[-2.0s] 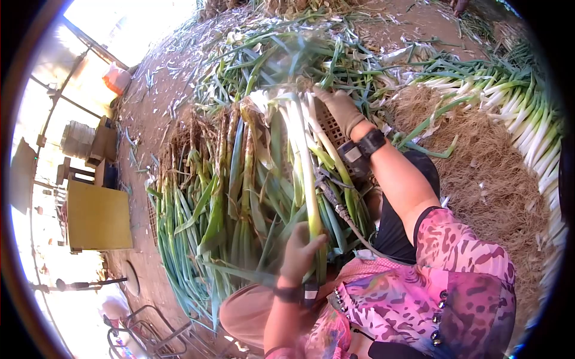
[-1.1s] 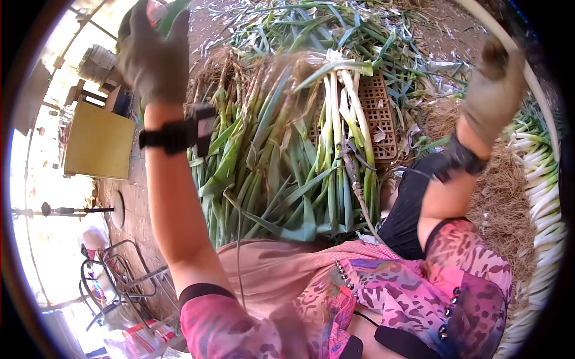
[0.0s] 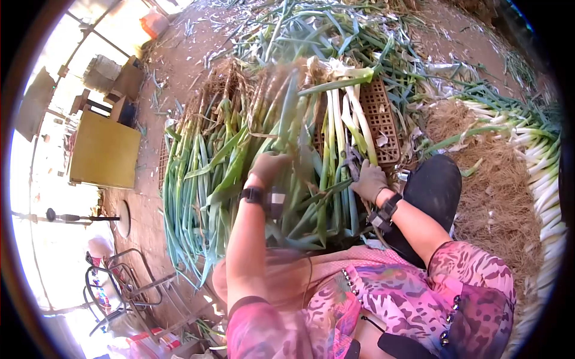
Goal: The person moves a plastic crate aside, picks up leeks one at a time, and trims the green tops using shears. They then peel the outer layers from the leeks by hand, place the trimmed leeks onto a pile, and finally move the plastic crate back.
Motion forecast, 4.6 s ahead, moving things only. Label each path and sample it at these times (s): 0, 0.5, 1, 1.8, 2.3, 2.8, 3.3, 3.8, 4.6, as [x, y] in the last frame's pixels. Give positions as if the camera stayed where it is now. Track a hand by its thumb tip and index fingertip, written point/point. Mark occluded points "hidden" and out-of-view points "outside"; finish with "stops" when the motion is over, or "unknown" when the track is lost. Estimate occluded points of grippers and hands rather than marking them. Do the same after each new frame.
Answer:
metal trimming tool with hose: [353, 166] [365, 170] [385, 165] [374, 110] [334, 183] [331, 180] [328, 138] [313, 117] [337, 158]
single thick leek: [289, 139] [313, 160] [305, 160] [323, 167] [308, 158] [310, 165] [323, 168] [320, 170] [329, 168]
left hand: [289, 159]/[288, 163] [317, 180]/[319, 180] [300, 181]/[293, 181] [372, 200]/[370, 192] [308, 174]/[299, 176] [314, 180]/[307, 182] [320, 190]/[322, 189] [313, 195]/[320, 192] [326, 187]/[319, 185]
right hand: [354, 184]/[367, 164] [364, 189]/[367, 183] [387, 181]/[388, 178] [381, 123]/[363, 125] [335, 199]/[339, 195] [333, 206]/[342, 196] [327, 158]/[335, 158] [313, 136]/[325, 138] [339, 177]/[349, 169]

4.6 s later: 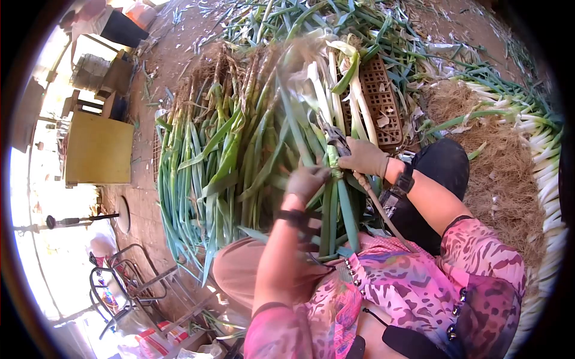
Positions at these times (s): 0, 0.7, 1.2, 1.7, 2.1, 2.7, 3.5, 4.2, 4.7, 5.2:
metal trimming tool with hose: [337, 141] [314, 173] [317, 147] [310, 130] [312, 138] [325, 162] [317, 184] [364, 100] hidden hidden
single leek: hidden [285, 141] [291, 147] [291, 148] [290, 149] [295, 147] [287, 150] [290, 149] [271, 110] [318, 108]
left hand: [326, 172]/[318, 169] [289, 160]/[275, 157] [291, 161]/[283, 155] [293, 163]/[284, 157] [294, 166]/[285, 161] [296, 163]/[289, 158] [288, 161]/[276, 157] [292, 166]/[284, 159] [277, 126]/[278, 127] [329, 127]/[316, 126]
right hand: [340, 161]/[350, 152] [326, 196]/[322, 172] [319, 171]/[327, 165] [309, 147]/[319, 143] [316, 158]/[326, 149] [333, 188]/[340, 176] [328, 208]/[335, 195] [363, 123]/[375, 115] [361, 129]/[371, 133] [366, 86]/[365, 91]

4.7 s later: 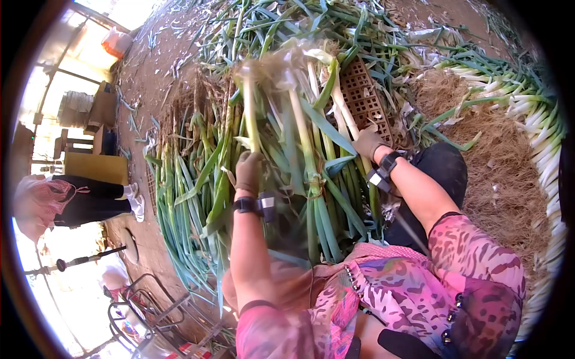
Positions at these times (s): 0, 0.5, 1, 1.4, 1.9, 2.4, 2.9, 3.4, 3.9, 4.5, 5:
single leek: [253, 139] [302, 127] hidden hidden hidden hidden hidden hidden hidden hidden hidden
large bunch of leeks: hidden hidden [282, 146] [287, 159] [299, 151] [297, 145] [304, 137] [275, 159] [278, 152] [297, 146] [297, 153]
left hand: [262, 155]/[263, 156] [316, 146]/[302, 147] [263, 125]/[275, 134] [258, 135]/[260, 136] [271, 119]/[269, 116] [297, 117]/[290, 120] [312, 126]/[305, 120] [270, 139]/[273, 131] [278, 130]/[280, 127] [277, 136]/[281, 114] [267, 122]/[269, 119]
right hand: [349, 143]/[360, 144] [348, 101]/[348, 105] [303, 116]/[290, 115] [298, 166]/[294, 161] [306, 158]/[289, 157] [290, 168]/[285, 155] [293, 92]/[286, 94] [322, 131]/[328, 126] [357, 57]/[358, 67] [297, 120]/[280, 121] [292, 131]/[285, 133]

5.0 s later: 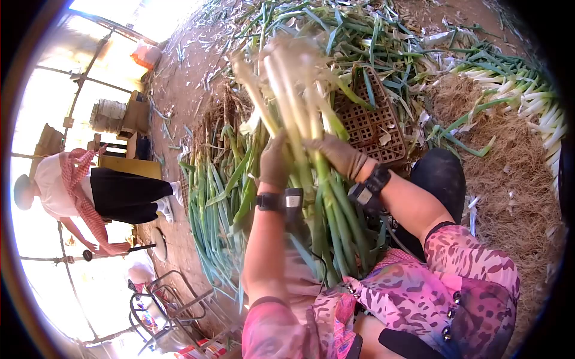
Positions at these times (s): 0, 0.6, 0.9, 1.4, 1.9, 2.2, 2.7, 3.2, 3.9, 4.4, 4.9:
large bunch of leeks: [310, 162] [291, 150] [263, 154] [198, 187] [171, 230] [152, 266] [168, 311] [108, 282] [68, 272] [64, 278] [103, 223]
clump of peeled leek skins: hidden hidden hidden [275, 70] [279, 19] outside [201, 190] [215, 196] [286, 170] [110, 174] hidden
left hand: [285, 135]/[288, 132] [290, 122]/[287, 116] [260, 130]/[264, 127] [209, 176]/[216, 150] [175, 214]/[168, 196] [148, 254]/[142, 231] [175, 326]/[163, 275] [74, 274]/[69, 243] unknown
right hand: [302, 143]/[299, 144] [280, 170]/[281, 149] [265, 176]/[262, 145] outside outside unknown

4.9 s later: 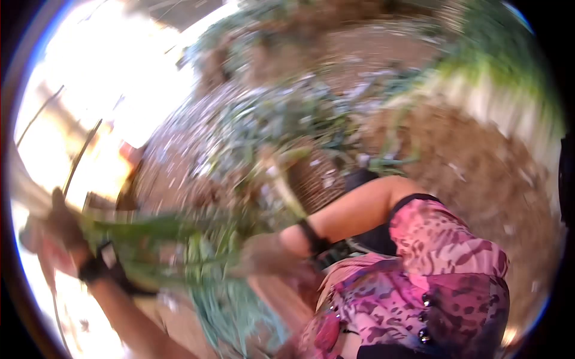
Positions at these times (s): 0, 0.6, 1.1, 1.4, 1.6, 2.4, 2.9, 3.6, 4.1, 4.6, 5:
large bunch of leeks: [126, 238] [328, 116] hidden [545, 124] [544, 112] hidden hidden hidden hidden hidden hidden
small bunch of leeks: [289, 197] [289, 197] [289, 197] [289, 197] [289, 197] [297, 203] [276, 209] [241, 220] [228, 232] [235, 223] [251, 213]
handful of loose leek leaves: hidden hidden hidden hidden hidden hidden hidden [255, 180] [255, 180] [250, 199] [256, 175]
left hand: [54, 191]/[37, 197] [331, 126]/[335, 87] [455, 39]/[470, 10] [328, 183]/[320, 159] [321, 206]/[316, 184] [312, 219]/[293, 214] [287, 222]/[287, 217] [248, 215]/[250, 215] [232, 224]/[233, 224] [242, 219]/[242, 217] [259, 215]/[259, 215]
right hand: [257, 273]/[234, 273] [365, 118]/[347, 88] unknown

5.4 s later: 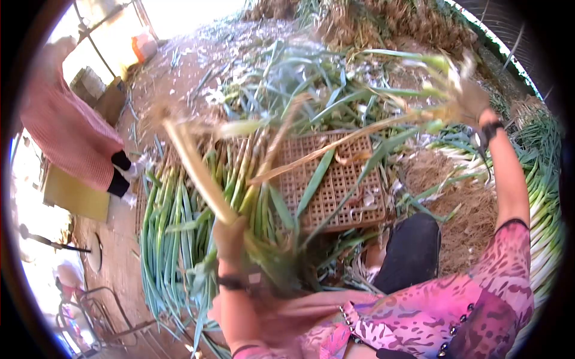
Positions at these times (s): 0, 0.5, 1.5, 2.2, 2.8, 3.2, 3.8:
small bunch of leeks: [225, 214] [195, 212] [355, 259] [451, 186] [561, 199] hidden hidden
handful of loose leek leaves: [431, 94] [398, 113] hidden hidden hidden hidden hidden
strip of leek skin: hidden hidden [400, 118] [364, 136] hidden hidden [316, 170]
left hand: [241, 216]/[239, 216] [211, 212]/[210, 214] [350, 267]/[355, 255] [418, 140]/[402, 127] [541, 186]/[544, 165] [422, 195]/[419, 189] [390, 250]/[393, 241]
right hand: [454, 92]/[460, 85] [392, 88]/[395, 85] [418, 88]/[413, 90] [476, 136]/[491, 105] [554, 177]/[556, 174] unknown

